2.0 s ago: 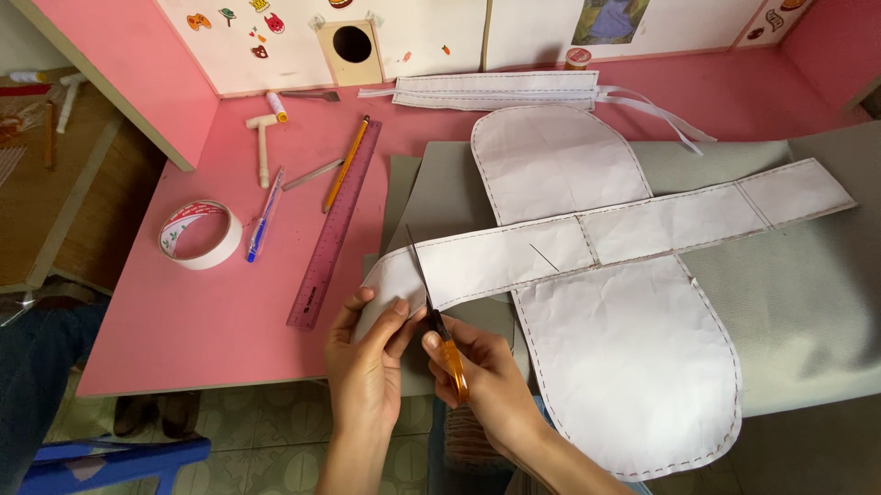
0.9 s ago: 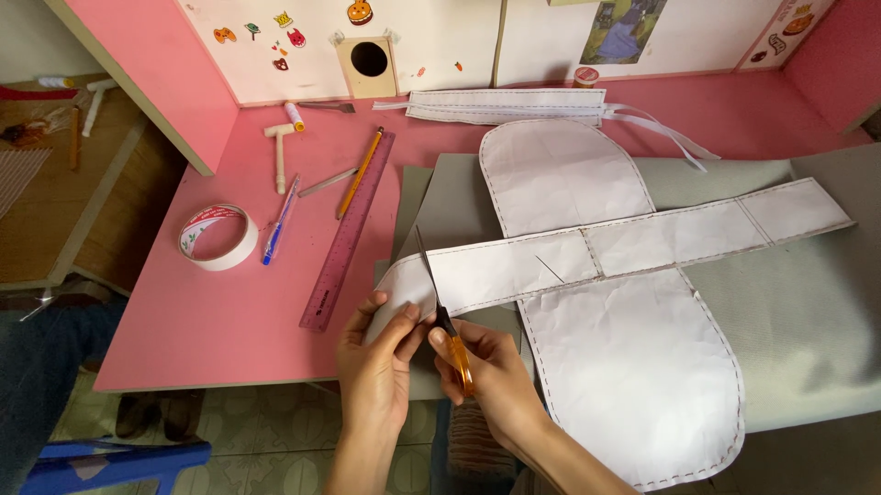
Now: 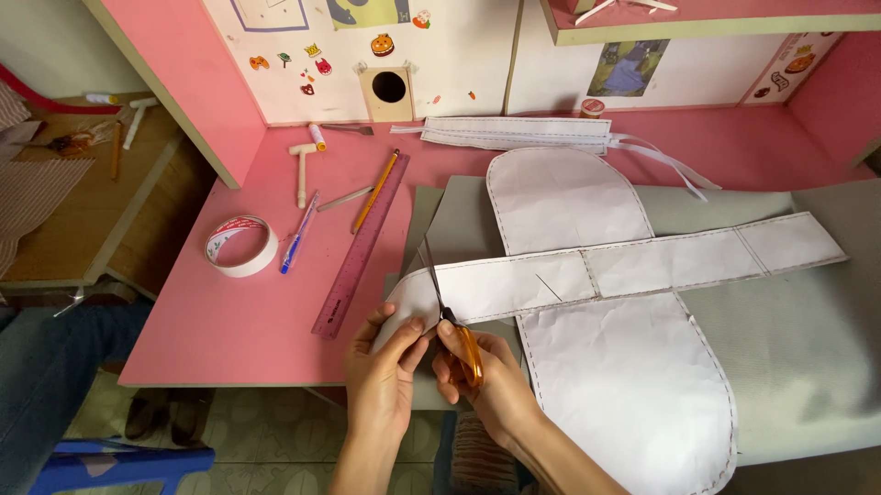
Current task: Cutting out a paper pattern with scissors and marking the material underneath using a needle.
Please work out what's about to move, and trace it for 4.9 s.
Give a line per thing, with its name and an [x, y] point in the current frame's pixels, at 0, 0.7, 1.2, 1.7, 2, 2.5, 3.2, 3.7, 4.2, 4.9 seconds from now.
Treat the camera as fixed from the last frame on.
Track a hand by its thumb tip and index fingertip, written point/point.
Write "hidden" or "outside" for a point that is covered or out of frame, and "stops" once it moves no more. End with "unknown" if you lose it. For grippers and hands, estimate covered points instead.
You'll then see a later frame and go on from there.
orange-handled scissors: [449, 318] [442, 320] [441, 310] [444, 310] [604, 257] [695, 242] stops
small rectangular paper pattern piece: [412, 302] [412, 301] [411, 302] [411, 304] [307, 286] stops
left hand: [417, 322]/[393, 311] [415, 321]/[391, 310] [416, 323]/[394, 310] [413, 324]/[392, 310] [300, 292]/[305, 284] [406, 289]/[374, 338] [478, 293]/[476, 282] [478, 287]/[476, 294] [478, 266]/[472, 286] [478, 265]/[475, 281]
right hand: [440, 325]/[452, 361] [432, 326]/[442, 368] [434, 314]/[442, 356] [434, 317]/[438, 351] [587, 284]/[611, 245] [685, 260]/[686, 227] [484, 279]/[480, 278] [482, 282]/[483, 277] [478, 287]/[487, 288] [477, 293]/[487, 295]

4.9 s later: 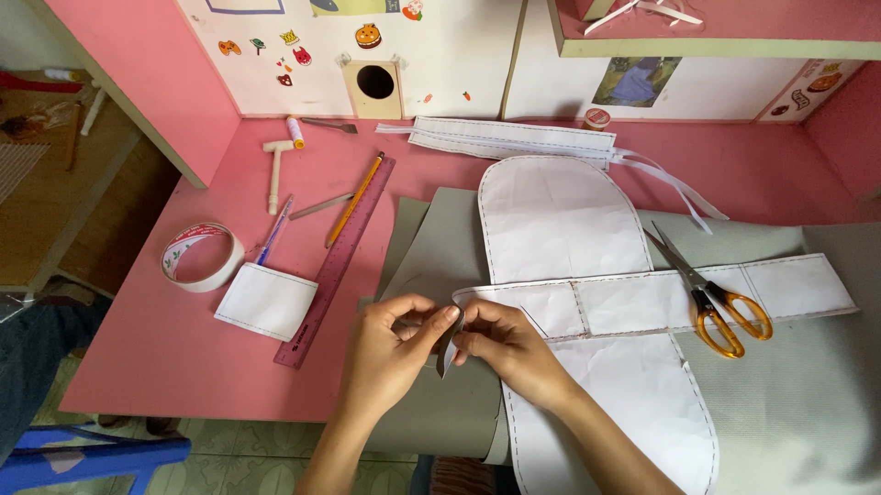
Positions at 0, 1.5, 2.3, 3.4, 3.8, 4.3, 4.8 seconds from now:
orange-handled scissors: [703, 290] [706, 291] [794, 316] [833, 335] [805, 311] outside outside
roll of white tape: [202, 256] [206, 252] [667, 342] [692, 371] [710, 347] [752, 363] [771, 367]
left hand: [455, 311]/[451, 327] [193, 284]/[187, 295] [716, 328]/[708, 390] [865, 453]/[845, 436] [866, 454]/[857, 456] [876, 466]/outside outside
right hand: [453, 339]/[463, 342] [733, 338]/[735, 296] [735, 352]/[769, 278] [753, 373]/[772, 314] [727, 363]/[730, 327] [830, 356]/outside [873, 392]/outside

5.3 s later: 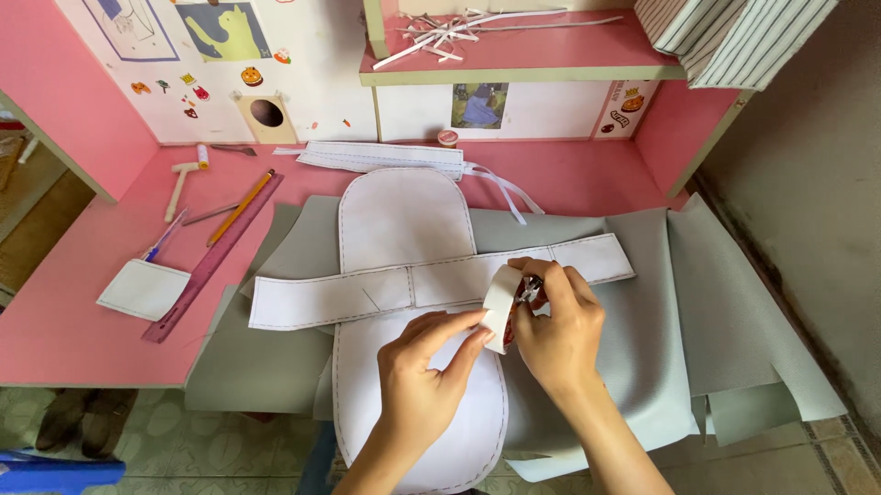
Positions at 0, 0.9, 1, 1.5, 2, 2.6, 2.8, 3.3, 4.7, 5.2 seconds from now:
orange-handled scissors: [531, 287] [553, 262] [561, 272] [563, 292] [553, 297] [536, 253] [530, 266] [511, 273] [365, 292] [358, 291]
roll of white tape: [504, 308] [462, 293] [455, 287] [458, 300] [460, 319] [403, 285] [308, 259] [120, 231] [94, 233] [94, 233]
wide piece of white tape: hidden hidden hidden [458, 268] [464, 282] [356, 215] [255, 221] [91, 170] [347, 229] [344, 241]
left hand: [485, 331]/[481, 314] [463, 303]/[423, 230] [455, 298]/[430, 232] [468, 317]/[452, 269] [467, 326]/[458, 280] [383, 264]/[346, 220] [269, 237]/[235, 218] [124, 217]/[75, 175] [315, 227]/[292, 189] [315, 240]/[291, 198]
right hand: [536, 308]/[519, 274] [541, 297]/[543, 258] [559, 305]/[542, 263] [571, 336]/[536, 284] [580, 311]/[521, 300] [539, 283]/[524, 238] [531, 295]/[516, 252] [514, 302]/[502, 262] [332, 321]/[338, 270] [326, 316]/[328, 271]

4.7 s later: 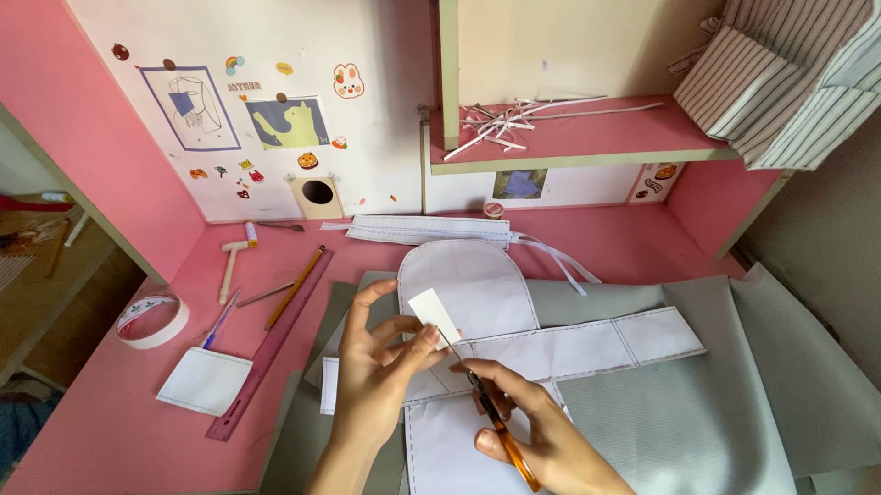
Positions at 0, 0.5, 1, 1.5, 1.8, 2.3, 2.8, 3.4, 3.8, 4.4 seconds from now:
orange-handled scissors: [483, 395] [476, 394] [475, 396] [475, 389] [520, 369] [590, 349] [590, 348] [564, 340] stops
wide piece of white tape: [434, 318] [433, 331] [434, 327] [438, 322] [449, 312] [420, 173] [422, 156] stops
thin strip of white tape: hidden hidden hidden hidden [475, 335] [434, 207] [438, 184] [358, 255] [276, 336] [284, 359]
left hand: [434, 331]/[400, 289] [437, 345]/[401, 300] [437, 343]/[406, 298] [440, 339]/[414, 290] [455, 324]/[428, 294] [427, 174]/[399, 145] [437, 161]/[399, 134] [357, 264]/[352, 247] [266, 349]/[260, 320] [278, 372]/[277, 345]
right hand: [468, 435]/[454, 372] [461, 430]/[447, 376] [454, 432]/[451, 371] [456, 426]/[461, 357] [495, 384]/[505, 339] [572, 365]/[576, 325] [574, 357]/[576, 326] [577, 371]/[584, 328] [353, 419]/[350, 348] [315, 422]/[301, 367]

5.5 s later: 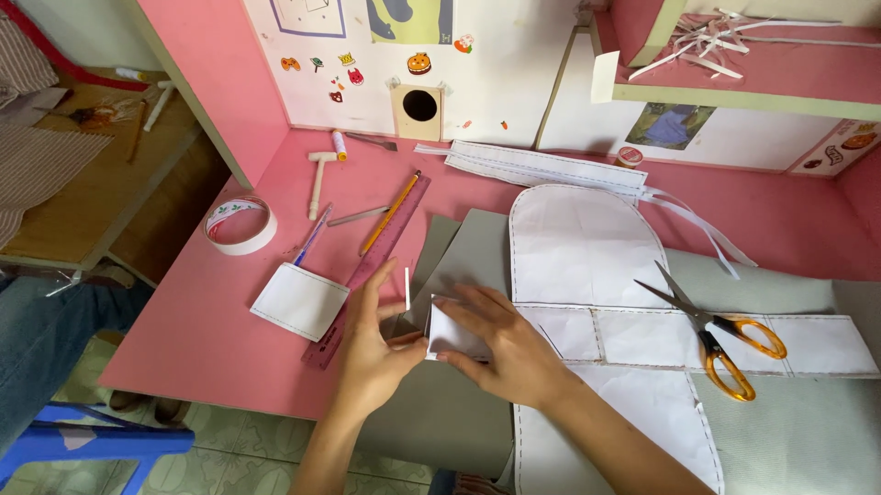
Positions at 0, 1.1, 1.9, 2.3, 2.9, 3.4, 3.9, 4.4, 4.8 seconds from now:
thin strip of white tape: [407, 289] [479, 316] [415, 275] [422, 274] [431, 286] [435, 292] [451, 285] [462, 300] [464, 297]
sewing needle: [551, 341] [552, 336] [546, 336] [497, 318] [473, 319] [488, 293] [552, 313] stops
left hand: [425, 341]/[396, 265] [476, 371]/[410, 262] [429, 315]/[337, 249] [437, 321]/[336, 250] [450, 329]/[348, 269] [451, 334]/[356, 268] [464, 333]/[375, 263] [463, 350]/[388, 242] [464, 345]/[385, 234]
right hand: [439, 357]/[437, 300] [570, 351]/[568, 348] [568, 349]/[567, 345] [483, 328]/[475, 322] [462, 326]/[486, 333] [491, 305]/[513, 313] [532, 302]/[539, 309] [458, 340]/[487, 323] [462, 333]/[485, 317]

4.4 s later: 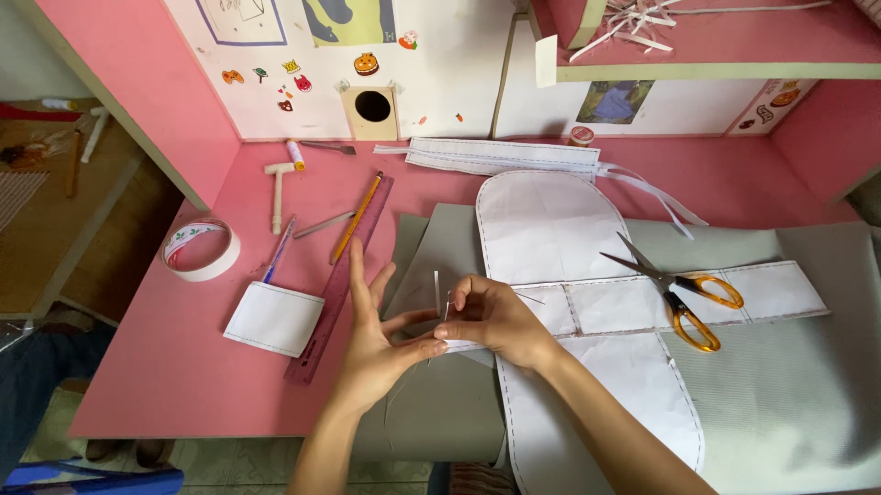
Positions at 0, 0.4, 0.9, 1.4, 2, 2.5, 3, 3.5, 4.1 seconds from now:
thin strip of white tape: [436, 293] [438, 290] [429, 285] [391, 280] [419, 315] [420, 304] [416, 302] [417, 309] [420, 308]
left hand: [443, 341]/[356, 246] [444, 337]/[351, 238] [428, 322]/[350, 232] [390, 300]/[357, 252] [415, 325]/[395, 276] [417, 319]/[398, 279] [411, 317]/[394, 278] [415, 318]/[398, 278] [415, 325]/[405, 282]
right hand: [438, 333]/[464, 312] [441, 326]/[462, 307] [440, 321]/[452, 300] [431, 308]/[418, 293] [427, 307]/[420, 292] [425, 310]/[418, 292] [423, 310]/[420, 292] [426, 308]/[421, 292] [429, 300]/[422, 297]

